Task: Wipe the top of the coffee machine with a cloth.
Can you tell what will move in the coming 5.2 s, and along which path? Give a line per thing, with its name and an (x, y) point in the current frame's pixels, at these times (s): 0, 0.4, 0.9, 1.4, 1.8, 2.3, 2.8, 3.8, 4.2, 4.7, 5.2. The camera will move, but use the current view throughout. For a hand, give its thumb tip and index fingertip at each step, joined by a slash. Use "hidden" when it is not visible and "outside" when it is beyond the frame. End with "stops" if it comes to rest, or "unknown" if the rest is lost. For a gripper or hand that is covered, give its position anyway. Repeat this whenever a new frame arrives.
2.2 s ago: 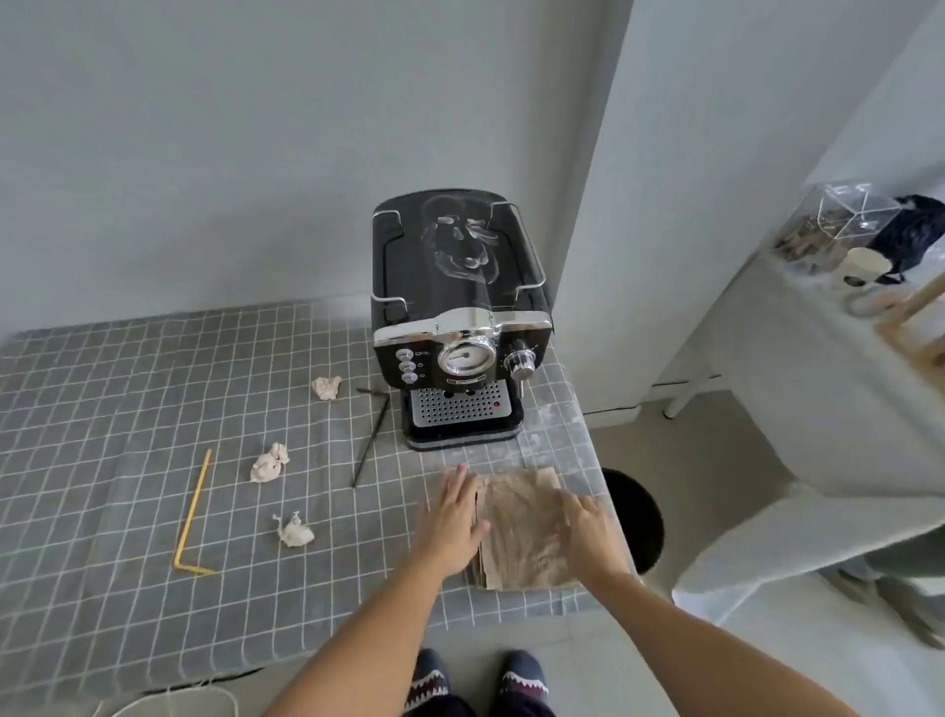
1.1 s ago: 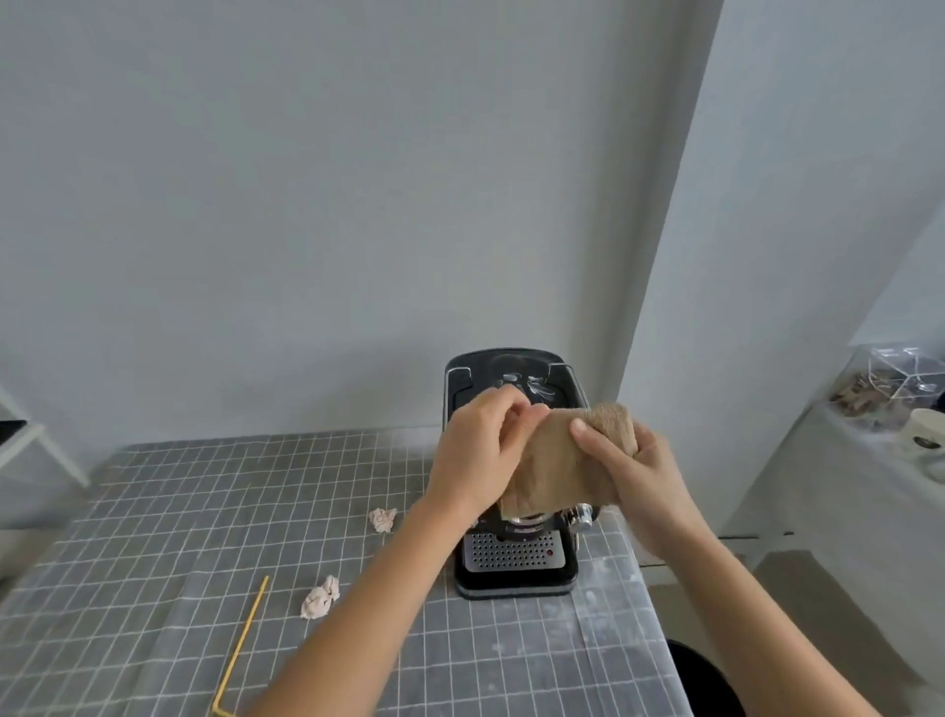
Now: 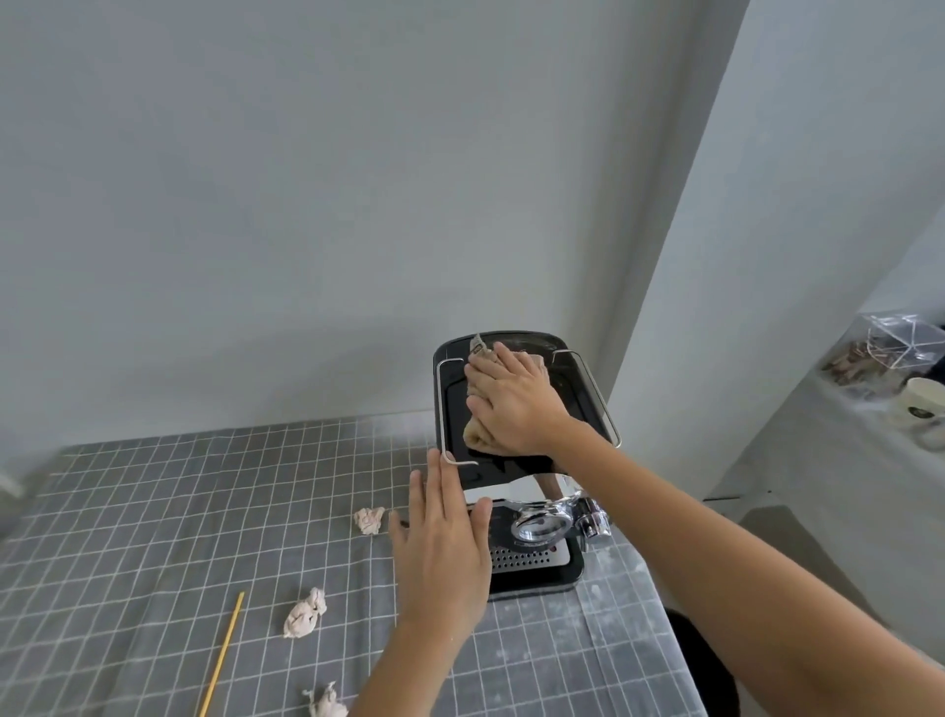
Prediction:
beige cloth: (490, 420) (502, 393) (497, 383) (511, 364) (508, 375) (513, 409) (529, 429) (540, 443) (534, 396) (528, 378) (541, 397)
right hand: (472, 391)/(466, 363) (480, 377)/(498, 338) (485, 353)/(490, 329) (476, 324)/(532, 330) (506, 342)/(520, 353) (495, 384)/(535, 359) (518, 397)/(532, 382) (534, 394)/(531, 414) (592, 321)/(571, 328) (481, 370)/(475, 345) (493, 391)/(490, 359)

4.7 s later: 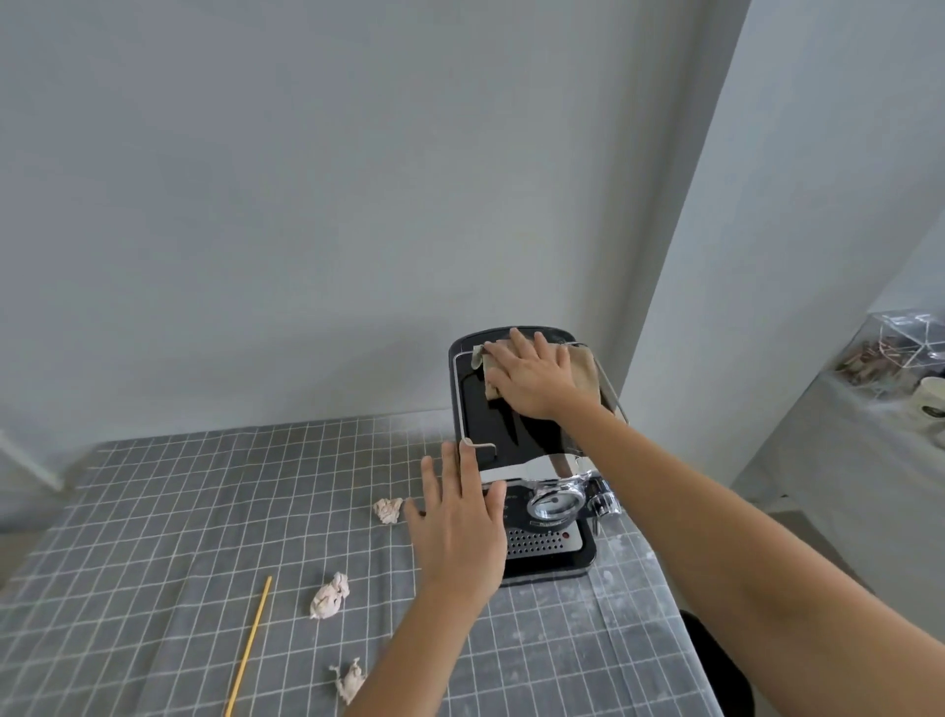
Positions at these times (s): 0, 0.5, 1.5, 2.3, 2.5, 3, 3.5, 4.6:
beige cloth: (539, 373) (550, 391) (543, 343) (546, 386) (544, 401) (539, 371) (569, 334) (555, 382)
left hand: (499, 476)/(465, 437) (500, 478)/(471, 439) (492, 477)/(469, 455) (495, 476)/(466, 434) (492, 481)/(464, 440) (491, 478)/(467, 437) (492, 487)/(477, 463) (485, 479)/(465, 438)
right hand: (493, 365)/(488, 342) (505, 384)/(502, 355) (516, 346)/(523, 329) (515, 376)/(526, 344) (512, 396)/(513, 358) (510, 357)/(501, 334) (545, 349)/(566, 358) (539, 349)/(542, 332)

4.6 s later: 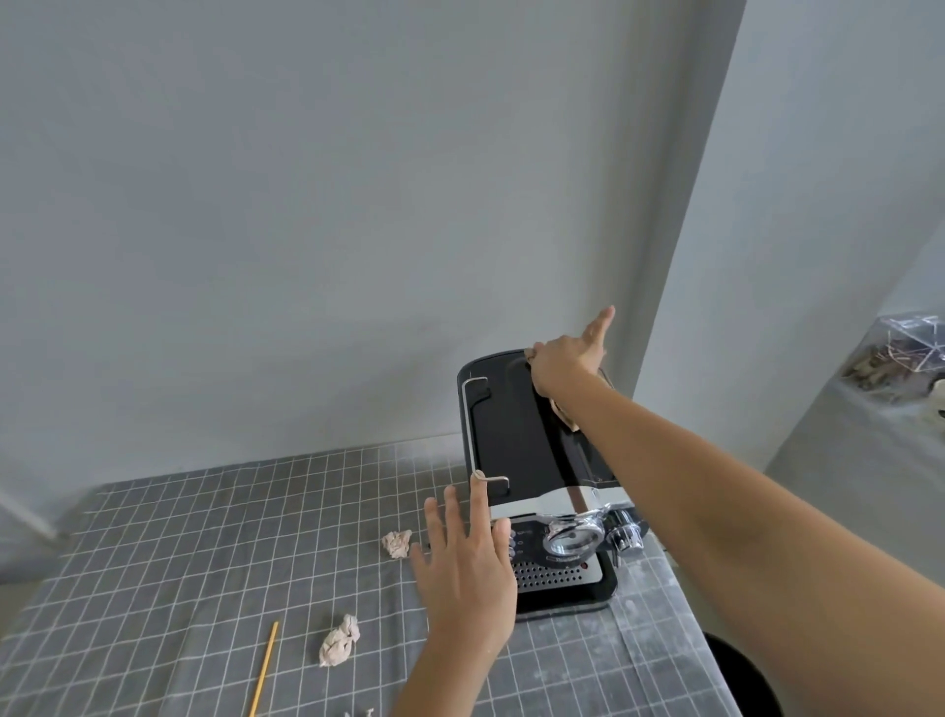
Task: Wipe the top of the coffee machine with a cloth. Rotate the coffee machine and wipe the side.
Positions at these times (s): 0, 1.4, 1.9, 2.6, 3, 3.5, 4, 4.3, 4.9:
beige cloth: (565, 408) (610, 484) (649, 672) outside outside outside outside outside outside
black and chrome coffee machine: (542, 480) (542, 480) (542, 480) (542, 480) (555, 479) (558, 476) (577, 498) (579, 502) (595, 501)
left hand: (500, 519)/(476, 472) (505, 523)/(481, 473) (504, 507)/(482, 462) (463, 421)/(473, 449) (477, 426)/(478, 419) (485, 396)/(501, 393) (555, 377)/(559, 380) (558, 379)/(563, 380) (661, 519)/(679, 469)
right hand: (547, 373)/(548, 356) (534, 468)/(528, 439) (630, 627)/(612, 586) (698, 441)/(684, 435) (633, 412)/(634, 430) (636, 455)/(640, 475) (585, 498)/(577, 504) (588, 512)/(578, 523) outside/(616, 669)

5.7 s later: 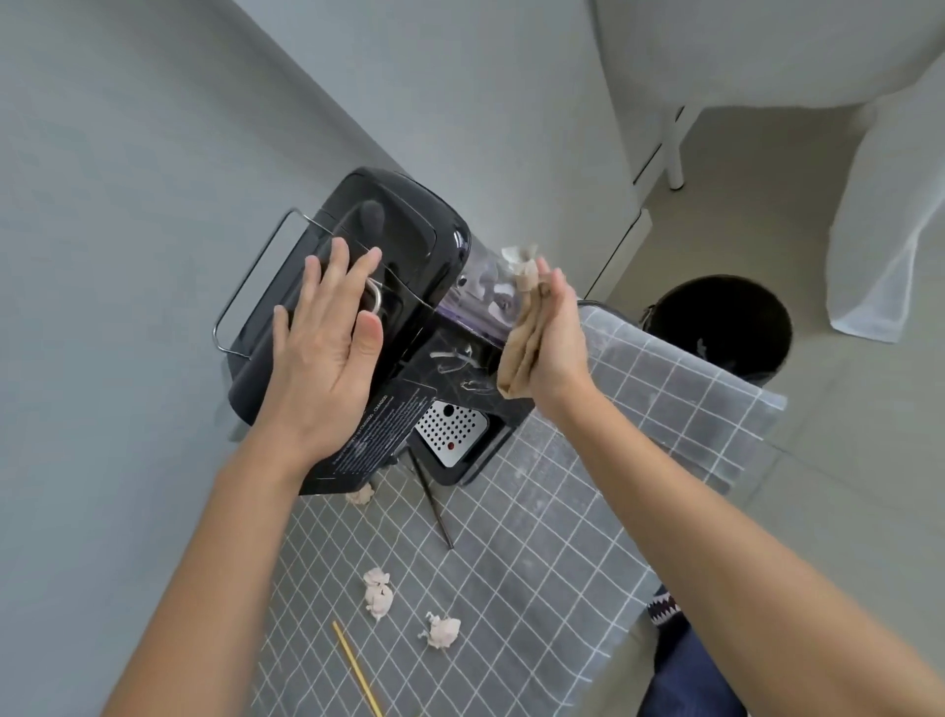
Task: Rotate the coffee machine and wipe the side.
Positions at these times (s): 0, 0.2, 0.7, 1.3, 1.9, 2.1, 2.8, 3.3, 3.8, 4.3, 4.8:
beige cloth: (521, 328) (495, 297) (480, 304) (539, 380) (592, 468) (593, 478) (525, 383) (485, 341) (446, 320) (451, 312) (462, 332)
right hand: (543, 272)/(522, 265) (532, 226)/(493, 214) (471, 339)/(492, 279) (549, 400)/(553, 370) (560, 384)/(558, 411) (574, 395)/(566, 377) (574, 346)/(552, 328) (493, 335)/(523, 297) (445, 281)/(494, 231) (442, 264)/(490, 216) (446, 307)/(493, 260)

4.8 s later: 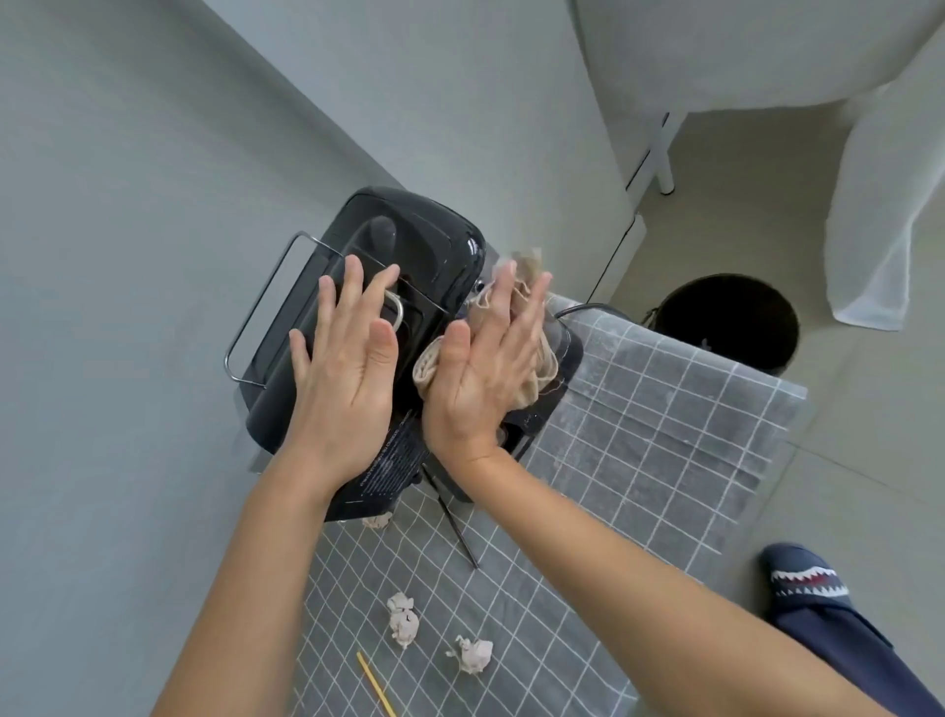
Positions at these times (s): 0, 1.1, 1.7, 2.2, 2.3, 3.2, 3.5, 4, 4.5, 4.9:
beige cloth: (499, 337) (516, 424) (544, 362) (551, 361) (552, 401) (537, 317) (543, 313) (534, 331) (483, 360) (555, 381)
right hand: (470, 316)/(510, 267) (533, 392)/(568, 387) (558, 336)/(580, 313) (562, 347)/(575, 317) (537, 394)/(566, 357) (476, 301)/(513, 251) (493, 308)/(566, 262) (476, 321)/(524, 274) (415, 391)/(442, 320) (553, 353)/(575, 332)

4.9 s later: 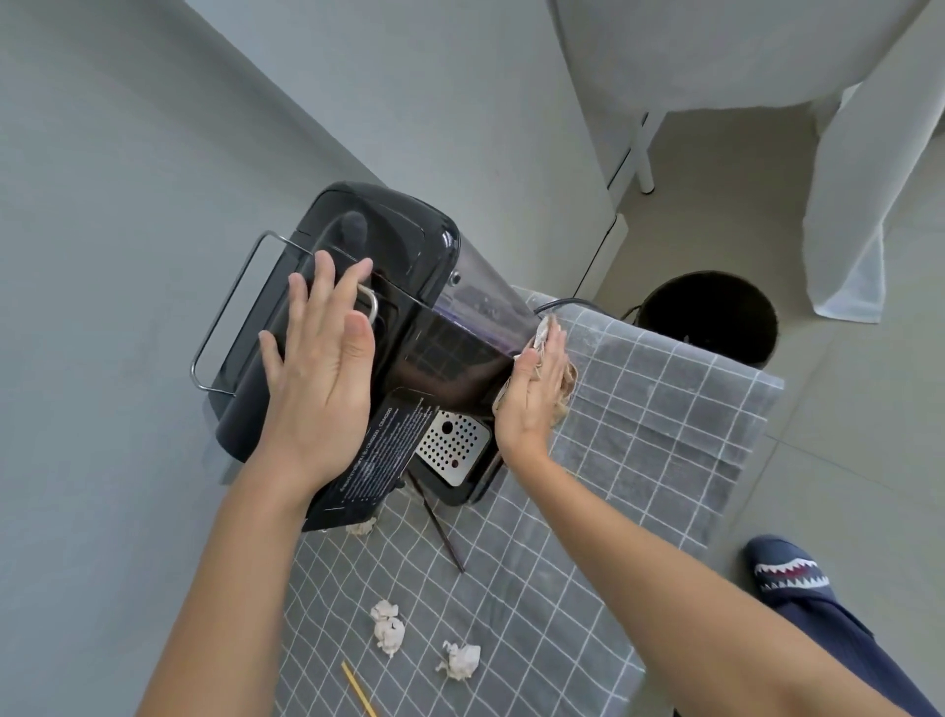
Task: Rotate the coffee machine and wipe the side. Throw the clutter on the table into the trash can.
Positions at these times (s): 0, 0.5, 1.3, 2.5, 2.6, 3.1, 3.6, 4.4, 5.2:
beige cloth: (540, 378) (518, 336) (475, 296) (534, 503) (546, 521) (555, 504) stops
black and chrome coffee machine: (387, 355) (387, 355) (387, 355) (387, 355) (387, 355) (379, 378) (381, 360) (354, 331) (362, 333)
left hand: (356, 308)/(370, 258) (356, 305)/(365, 249) (343, 307)/(354, 248) (350, 299)/(353, 249) (345, 302)/(352, 255) (181, 303)/(203, 295) (218, 287)/(241, 298) (184, 385)/(195, 386) (203, 385)/(218, 389)
right hand: (537, 350)/(560, 328) (469, 314)/(509, 270) (415, 315)/(393, 282) (522, 491)/(527, 459) (539, 508)/(540, 478) (334, 355)/(357, 387) (351, 323)/(341, 363) (254, 189)/(266, 184) (277, 197)/(308, 206)

